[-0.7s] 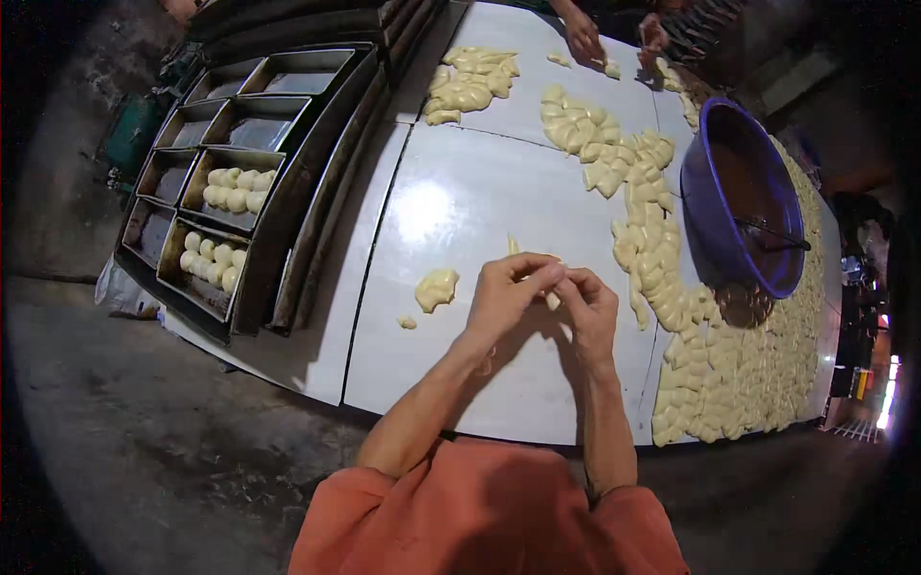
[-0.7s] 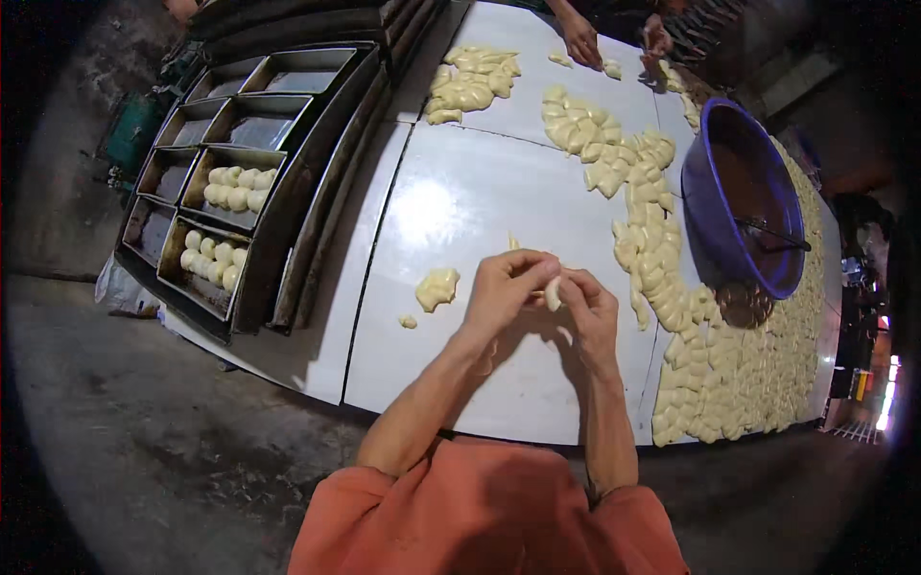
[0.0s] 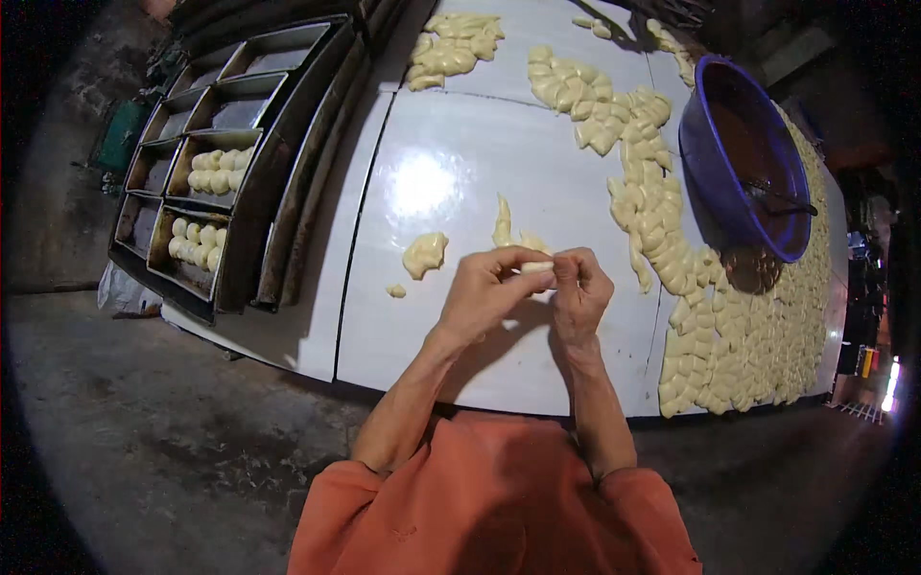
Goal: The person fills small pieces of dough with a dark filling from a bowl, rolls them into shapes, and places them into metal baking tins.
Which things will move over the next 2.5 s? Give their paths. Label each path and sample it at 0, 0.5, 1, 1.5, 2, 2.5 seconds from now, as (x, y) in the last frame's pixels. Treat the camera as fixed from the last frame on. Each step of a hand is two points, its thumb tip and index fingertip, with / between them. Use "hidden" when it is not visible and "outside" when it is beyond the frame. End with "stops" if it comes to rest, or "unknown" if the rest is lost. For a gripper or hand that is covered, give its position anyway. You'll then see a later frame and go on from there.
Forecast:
small rolled dough piece: (537, 269) (496, 332) stops
soft pale dough piece: (534, 241) (534, 241) (528, 242) (537, 244) (579, 272) (562, 258)
left hand: (541, 273)/(545, 263) (446, 277)/(444, 257) (519, 257)/(518, 236) (523, 252)/(526, 230) (518, 257)/(524, 235) (549, 259)/(547, 243)
right hand: (544, 267)/(555, 259) (507, 341)/(512, 326) (534, 246)/(532, 240) (530, 244)/(525, 245) (588, 266)/(576, 261) (568, 252)/(580, 244)

